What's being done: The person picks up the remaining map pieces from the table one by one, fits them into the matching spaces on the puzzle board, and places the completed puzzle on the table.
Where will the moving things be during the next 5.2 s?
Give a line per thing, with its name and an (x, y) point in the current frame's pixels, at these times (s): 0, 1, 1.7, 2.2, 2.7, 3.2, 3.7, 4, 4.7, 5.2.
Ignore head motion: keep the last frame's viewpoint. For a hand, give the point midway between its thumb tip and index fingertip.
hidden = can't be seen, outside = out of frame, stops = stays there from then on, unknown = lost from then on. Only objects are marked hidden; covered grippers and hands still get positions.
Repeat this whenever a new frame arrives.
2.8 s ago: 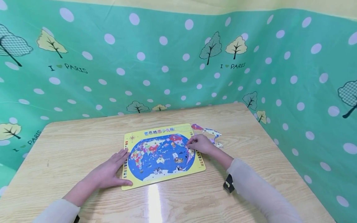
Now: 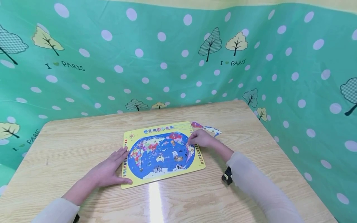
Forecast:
right hand: (186, 143) (185, 146) (186, 146) (186, 148) (186, 148) (189, 144) (199, 136) (206, 134) (203, 138) (199, 141)

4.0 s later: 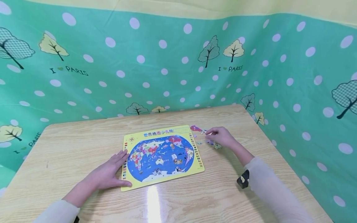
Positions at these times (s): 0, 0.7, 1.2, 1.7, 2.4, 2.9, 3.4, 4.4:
small light green puzzle piece: (199, 143) (199, 143) (199, 144) (199, 143) (199, 143) (196, 142) (193, 143) (184, 145)
right hand: (204, 136) (202, 141) (198, 144) (198, 145) (198, 145) (196, 144) (191, 144) (183, 147)

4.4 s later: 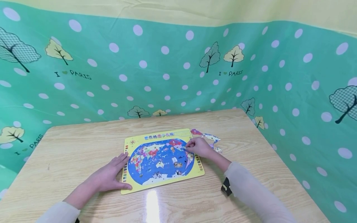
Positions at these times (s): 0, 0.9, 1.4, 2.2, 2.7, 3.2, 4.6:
right hand: (183, 150) (179, 151) (178, 151) (178, 150) (178, 151) (183, 146) (209, 143)

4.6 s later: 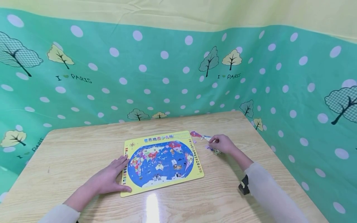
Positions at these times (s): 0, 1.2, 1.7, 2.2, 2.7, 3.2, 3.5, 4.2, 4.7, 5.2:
purple puzzle piece: (209, 147) (209, 148) (207, 147) (207, 147) (206, 147) (205, 147) (204, 146) (198, 144) (193, 143) (184, 146)
right hand: (208, 145) (208, 150) (207, 150) (207, 149) (206, 148) (206, 148) (204, 146) (198, 142) (193, 142) (184, 145)

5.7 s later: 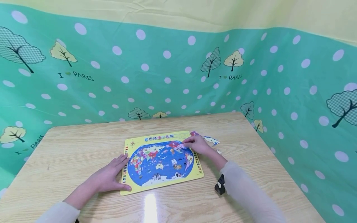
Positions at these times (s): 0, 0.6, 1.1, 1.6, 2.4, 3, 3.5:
right hand: (181, 145) (177, 146) (177, 146) (178, 147) (176, 148) stops

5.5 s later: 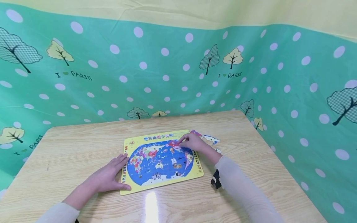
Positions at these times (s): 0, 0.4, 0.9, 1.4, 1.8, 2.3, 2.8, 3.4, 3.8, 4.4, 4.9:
right hand: (177, 145) (185, 138) (196, 133) (199, 133) (197, 134) (196, 135) (195, 135) (198, 134) (197, 134) (194, 136) (190, 137)

